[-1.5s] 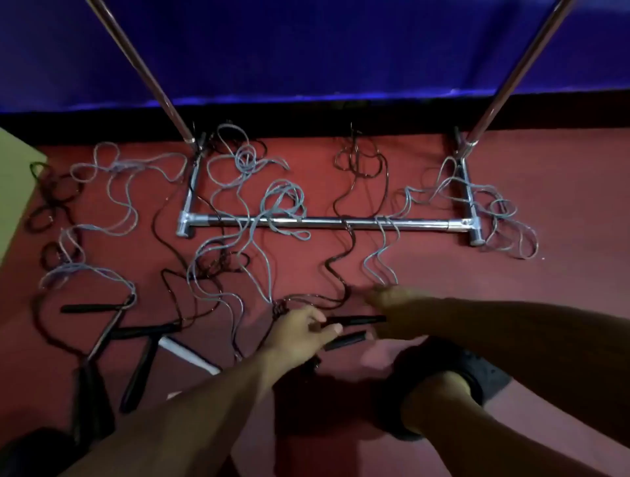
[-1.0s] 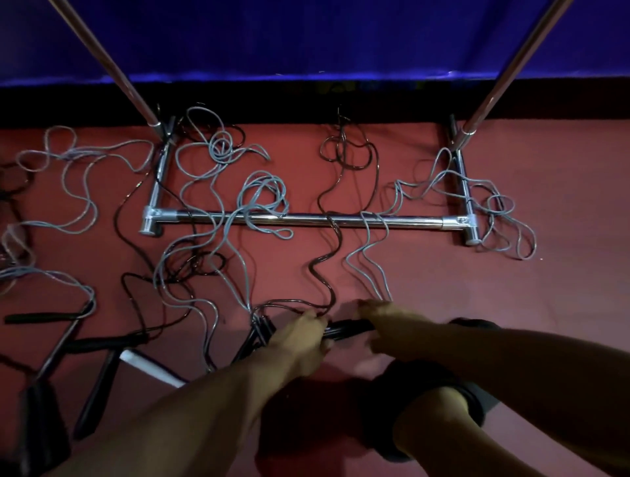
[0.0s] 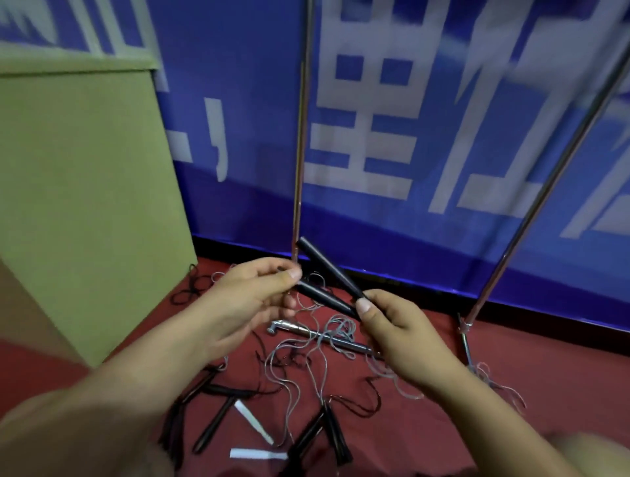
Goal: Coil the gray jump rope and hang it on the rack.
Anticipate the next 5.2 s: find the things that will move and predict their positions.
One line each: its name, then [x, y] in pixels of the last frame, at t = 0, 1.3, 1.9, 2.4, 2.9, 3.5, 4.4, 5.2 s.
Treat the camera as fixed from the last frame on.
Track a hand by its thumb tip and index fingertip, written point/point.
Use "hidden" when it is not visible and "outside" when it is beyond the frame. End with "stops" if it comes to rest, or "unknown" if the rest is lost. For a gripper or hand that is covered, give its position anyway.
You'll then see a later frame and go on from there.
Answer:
gray jump rope with black handles: [332, 287] [232, 284] [301, 333] [299, 339] [301, 345] [296, 349] [300, 385] [264, 335]
left hand: [303, 276]/[306, 274] [237, 282]/[241, 289] [299, 343]/[283, 366] [307, 347]/[287, 368] [313, 353]/[295, 370] [291, 364]/[297, 376] [288, 399]/[291, 423] [279, 348]/[273, 349]
right hand: [356, 302]/[355, 321] [310, 362]/[343, 371] [338, 319]/[346, 334] [339, 295]/[320, 317] [322, 307]/[314, 318] [348, 318]/[339, 311] [329, 332]/[342, 352] [292, 376]/[319, 392]

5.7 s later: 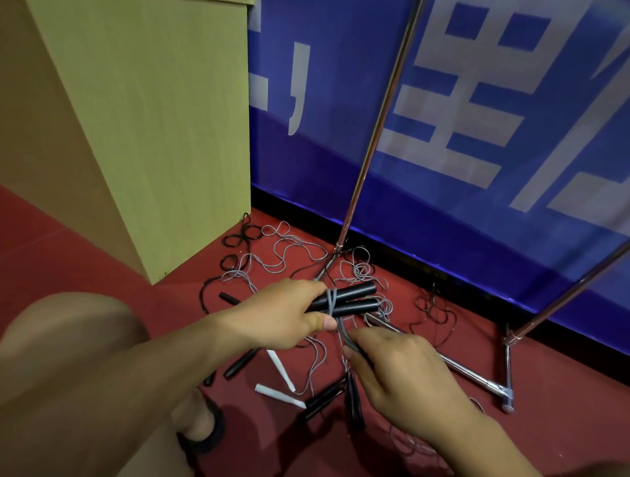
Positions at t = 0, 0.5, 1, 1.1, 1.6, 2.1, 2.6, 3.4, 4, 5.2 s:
gray jump rope with black handles: [332, 302] [340, 334] [351, 356] [358, 361] [357, 314] [321, 265] [321, 268] [347, 337] [351, 308] [343, 319]
left hand: [337, 319]/[322, 314] [347, 350]/[331, 346] [369, 385]/[333, 359] [371, 397]/[333, 363] [370, 351]/[367, 348] [340, 278]/[325, 287] [341, 277]/[340, 278] [360, 368]/[314, 343] [376, 339]/[337, 339] [358, 350]/[334, 340]
right hand: [344, 351]/[358, 359] [346, 333]/[355, 322] [357, 336]/[367, 331] [359, 338]/[368, 335] [363, 322]/[362, 326] [357, 321]/[357, 315] [364, 316]/[359, 317] [366, 315]/[366, 318] [372, 318]/[373, 315] [366, 311]/[366, 313]

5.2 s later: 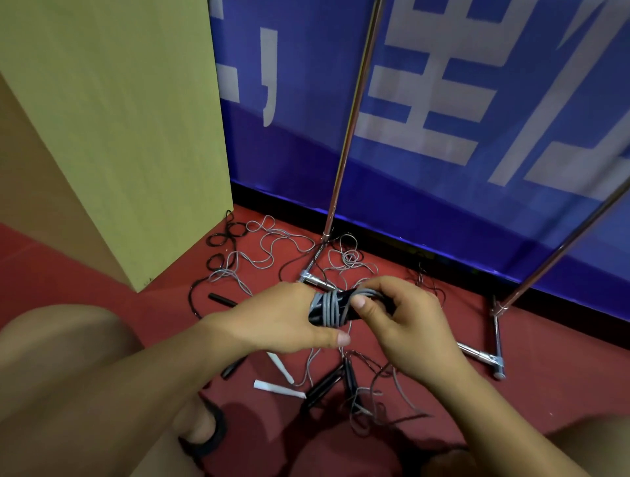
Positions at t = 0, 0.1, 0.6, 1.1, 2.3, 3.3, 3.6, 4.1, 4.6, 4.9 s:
gray jump rope with black handles: [332, 308] [334, 317] [340, 343] [349, 334] [307, 254] [330, 313] [339, 329] [350, 333] [346, 283] [339, 264]
left hand: [350, 337]/[325, 330] [350, 345]/[314, 335] [350, 376]/[307, 350] [377, 366]/[315, 350] [326, 257]/[290, 284] [340, 333]/[301, 325] [344, 353]/[307, 335] [365, 361]/[312, 343] [365, 300]/[341, 321] [356, 278]/[334, 305]
right hand: [354, 298]/[355, 300] [354, 301]/[355, 297] [350, 322]/[356, 310] [361, 311]/[358, 307] [361, 293]/[361, 288] [355, 308]/[357, 308] [354, 303]/[356, 299] [364, 309]/[369, 298] [364, 290]/[354, 283] [366, 281]/[356, 286]

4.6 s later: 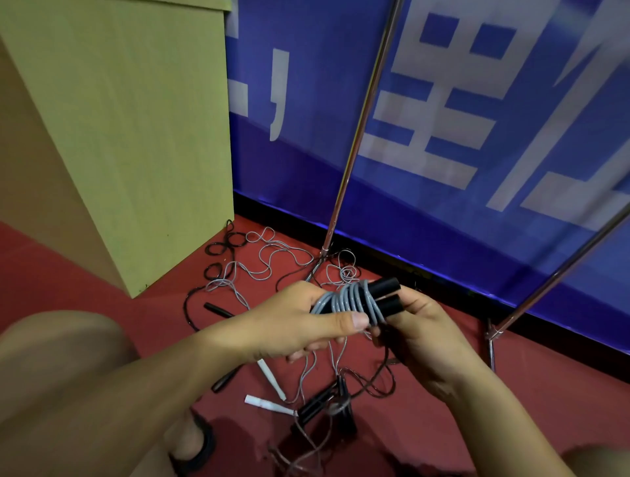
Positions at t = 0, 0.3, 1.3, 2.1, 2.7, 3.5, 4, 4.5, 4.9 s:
gray jump rope with black handles: [348, 302] [342, 282] [319, 265] [316, 279] [349, 331] [356, 336] [374, 219] [360, 227] [366, 231]
left hand: [367, 320]/[342, 340] [359, 298]/[336, 322] [336, 271]/[317, 299] [330, 287]/[292, 303] [353, 352]/[319, 343] [364, 359]/[313, 344] [355, 213]/[377, 244] [353, 231]/[353, 248] [360, 238]/[353, 249]
right hand: [365, 309]/[356, 302] [367, 300]/[357, 305] [372, 303]/[376, 325] [370, 315]/[376, 323] [385, 294]/[383, 300] [347, 296]/[339, 296] [375, 231]/[375, 246] [354, 262]/[343, 261] [364, 270]/[355, 274]

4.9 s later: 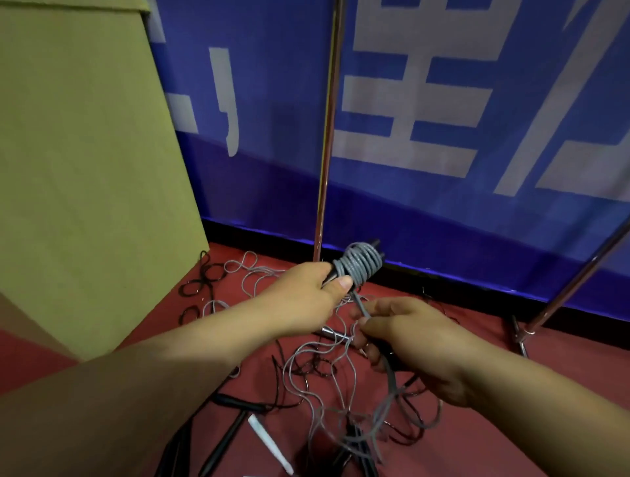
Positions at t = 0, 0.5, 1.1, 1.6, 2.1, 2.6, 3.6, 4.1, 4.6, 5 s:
gray jump rope with black handles: [355, 265] [338, 270] [337, 289] [351, 341] [398, 361] [364, 262] [309, 260] [306, 280] [345, 333] [380, 375]
left hand: [348, 276]/[341, 294] [331, 280]/[325, 294] [325, 300]/[314, 311] [339, 345]/[330, 351] [359, 375]/[345, 383] [342, 292]/[348, 301] [291, 273]/[282, 280] [288, 292]/[277, 297] [324, 338]/[317, 336] [350, 375]/[353, 371]
right hand: [361, 323]/[350, 329] [361, 339]/[361, 339] [337, 335]/[358, 339] [342, 313]/[341, 304] [367, 308]/[384, 313] [357, 296]/[364, 318] [343, 342]/[343, 339] [340, 329]/[338, 327] [359, 300]/[361, 298] [369, 304]/[378, 299]

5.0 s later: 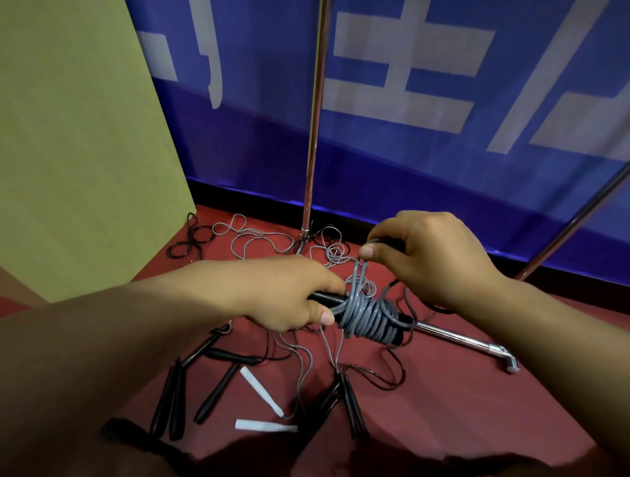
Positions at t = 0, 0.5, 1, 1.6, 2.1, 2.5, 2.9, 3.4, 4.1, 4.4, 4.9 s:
gray jump rope with black handles: [364, 316] [390, 320] [359, 187] [347, 192] [351, 213] [322, 218] [323, 249] [337, 301] [353, 338] [387, 322] [367, 221]
left hand: [336, 317]/[339, 313] [346, 321]/[361, 327] [331, 222]/[347, 221] [324, 215]/[326, 226] [327, 227]/[320, 239] [305, 229]/[296, 229] [307, 258]/[291, 254] [313, 300]/[307, 290] [329, 328]/[329, 324] [340, 314]/[332, 327] [330, 231]/[329, 252]
right hand: [356, 248]/[365, 245] [361, 255]/[369, 254] [345, 241]/[357, 265] [349, 232]/[361, 260] [335, 263]/[363, 288] [335, 291]/[339, 293] [351, 292]/[355, 299] [350, 276]/[355, 285] [357, 272]/[356, 260] [349, 258]/[343, 254] [329, 277]/[337, 287]

